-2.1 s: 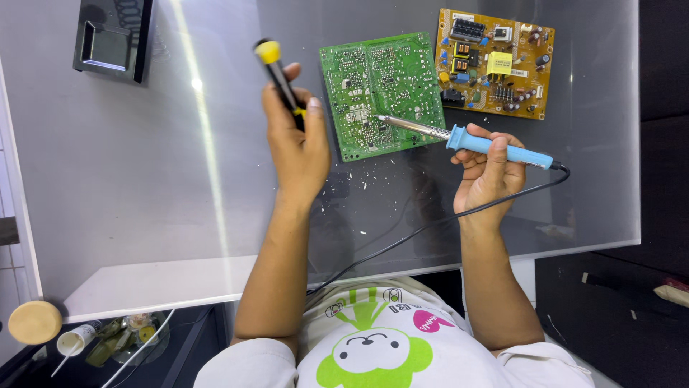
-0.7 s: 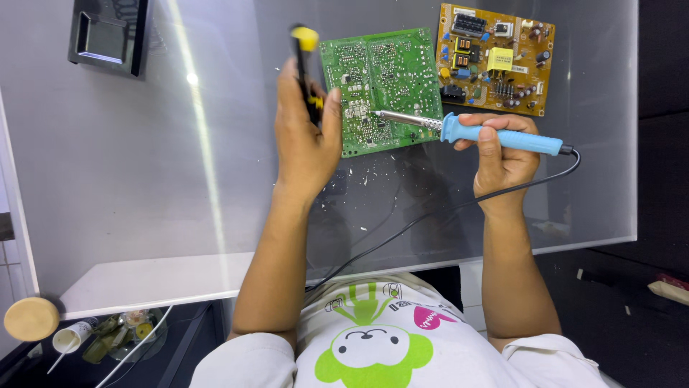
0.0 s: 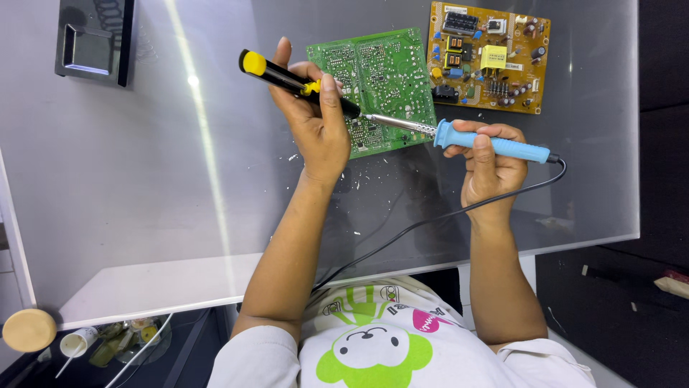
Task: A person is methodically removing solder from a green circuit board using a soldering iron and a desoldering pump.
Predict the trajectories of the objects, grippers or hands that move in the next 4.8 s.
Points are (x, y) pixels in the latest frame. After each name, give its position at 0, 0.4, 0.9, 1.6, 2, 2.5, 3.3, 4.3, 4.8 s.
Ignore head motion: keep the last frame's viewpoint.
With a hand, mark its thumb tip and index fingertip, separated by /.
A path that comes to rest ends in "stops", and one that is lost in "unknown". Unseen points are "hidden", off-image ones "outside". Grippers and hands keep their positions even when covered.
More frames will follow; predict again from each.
blue soldering iron: (461, 138) (489, 141) (505, 155) (463, 147) (414, 140) (419, 144) (469, 148) (458, 146) (458, 144)
black and yellow desoldering pump: (301, 86) (310, 96) (265, 140) (253, 116) (280, 132) (259, 126) (264, 115) stops
left hand: (326, 80)/(284, 47) (335, 92)/(306, 58) (222, 131)/(296, 158) (216, 99)/(228, 85) (219, 110)/(237, 93) (224, 111)/(222, 96) (243, 94)/(222, 88) (276, 98)/(228, 83) (274, 95)/(223, 79)
right hand: (481, 136)/(484, 133) (522, 146)/(518, 142) (537, 161)/(532, 155) (490, 149)/(487, 145) (391, 171)/(402, 156) (399, 175)/(407, 169) (506, 149)/(495, 146) (492, 143)/(482, 142) (481, 141)/(481, 140)

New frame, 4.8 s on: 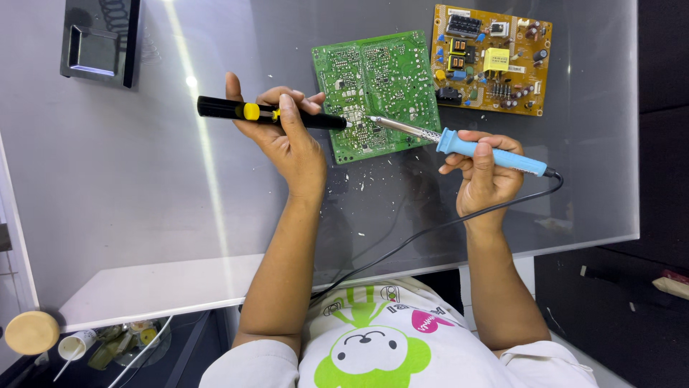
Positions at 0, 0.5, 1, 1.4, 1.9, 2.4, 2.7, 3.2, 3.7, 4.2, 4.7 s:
blue soldering iron: (463, 147) (460, 151) (467, 153) (494, 156) (496, 153) (484, 152) (483, 150) (483, 150) (487, 142) (485, 133) (488, 131)
black and yellow desoldering pump: (273, 114) (287, 108) (306, 104) (292, 105) (249, 124) (285, 119) (288, 108) (295, 95) (321, 68) (332, 66) (342, 63)
left hand: (282, 98)/(231, 82) (297, 93)/(246, 75) (325, 91)/(277, 67) (281, 98)/(308, 88) (217, 108)/(226, 81) (256, 106)/(279, 91) (276, 90)/(283, 81) (283, 83)/(283, 69) (333, 53)/(316, 35) (349, 55)/(333, 35) (366, 53)/(348, 32)
right hand: (486, 144)/(485, 143) (480, 151)/(481, 148) (492, 155)/(489, 153) (527, 164)/(521, 160) (527, 160)/(521, 158) (514, 156)/(510, 153) (512, 155)/(508, 151) (507, 152)/(506, 150) (501, 141)/(505, 140) (488, 132)/(499, 128) (491, 128)/(501, 126)

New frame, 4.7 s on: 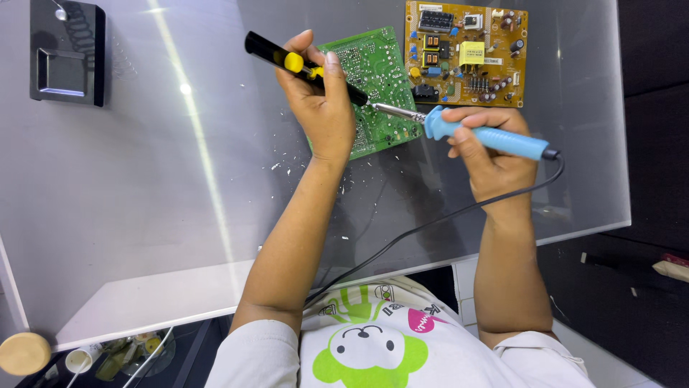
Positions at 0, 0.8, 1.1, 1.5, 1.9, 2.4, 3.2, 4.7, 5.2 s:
blue soldering iron: (458, 129) (469, 128) (470, 127) (471, 126) (465, 133) (466, 131) (468, 127) (469, 116) (491, 125)
black and yellow desoldering pump: (306, 70) (246, 110) (241, 108) (252, 111) (269, 105) (267, 106) (268, 105) (306, 92) (298, 96)
left hand: (329, 58)/(308, 39) (204, 89)/(260, 103) (221, 95)/(229, 89) (220, 92)/(251, 94) (276, 86)/(287, 89) (276, 85)/(282, 87) (281, 85)/(282, 86) (325, 75)/(285, 47) (322, 89)/(318, 74)
right hand: (460, 127)/(471, 124) (494, 118)/(490, 122) (497, 118)/(493, 123) (498, 117)/(493, 122) (491, 126)/(487, 130) (494, 121)/(489, 126) (495, 117)/(490, 122) (493, 109)/(490, 110) (526, 125)/(516, 123)

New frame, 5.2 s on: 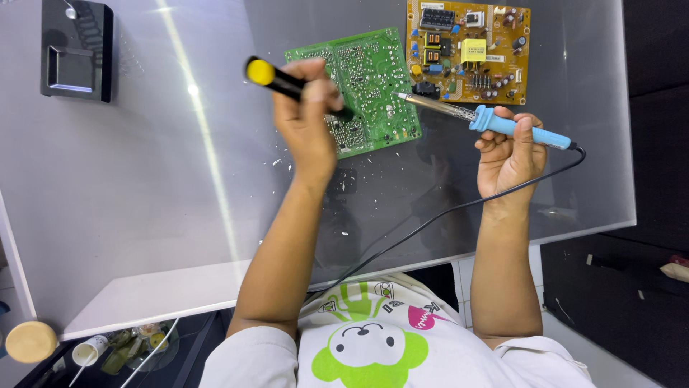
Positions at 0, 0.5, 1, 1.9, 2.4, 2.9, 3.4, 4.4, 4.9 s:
blue soldering iron: (492, 122) (460, 120) (444, 113) (431, 132) (421, 128) (420, 128) (420, 128) (397, 96) (388, 81)
black and yellow desoldering pump: (298, 89) (224, 133) (218, 131) (261, 130) (254, 132) (261, 132) (261, 132) (259, 130) (254, 131)
green circuit board: (354, 94) (354, 94) (349, 97) (340, 95) (338, 96) (336, 95) (337, 95) (329, 89) (327, 89)
left hand: (322, 83)/(318, 68) (179, 118)/(204, 74) (180, 122)/(190, 93) (283, 115)/(234, 81) (276, 117)/(223, 83) (286, 117)/(236, 82) stops
right hand: (527, 121)/(516, 120) (493, 120)/(483, 120) (477, 112)/(465, 111) (462, 123)/(456, 125) (445, 123)/(444, 123) (446, 123)/(444, 123) (444, 123)/(443, 123) (398, 85)/(401, 86) (383, 70)/(385, 70)

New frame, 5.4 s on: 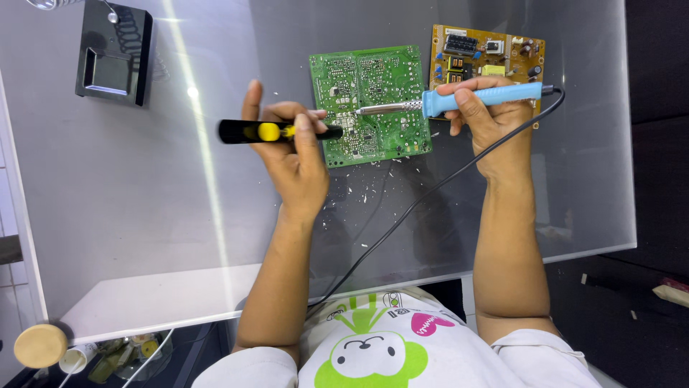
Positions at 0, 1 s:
blue soldering iron: (450, 101) (446, 126)
black and yellow desoldering pump: (280, 131) (288, 100)
left hand: (299, 118)/(254, 89) (306, 84)/(262, 60)
right hand: (460, 88)/(461, 91) (457, 123)/(460, 120)

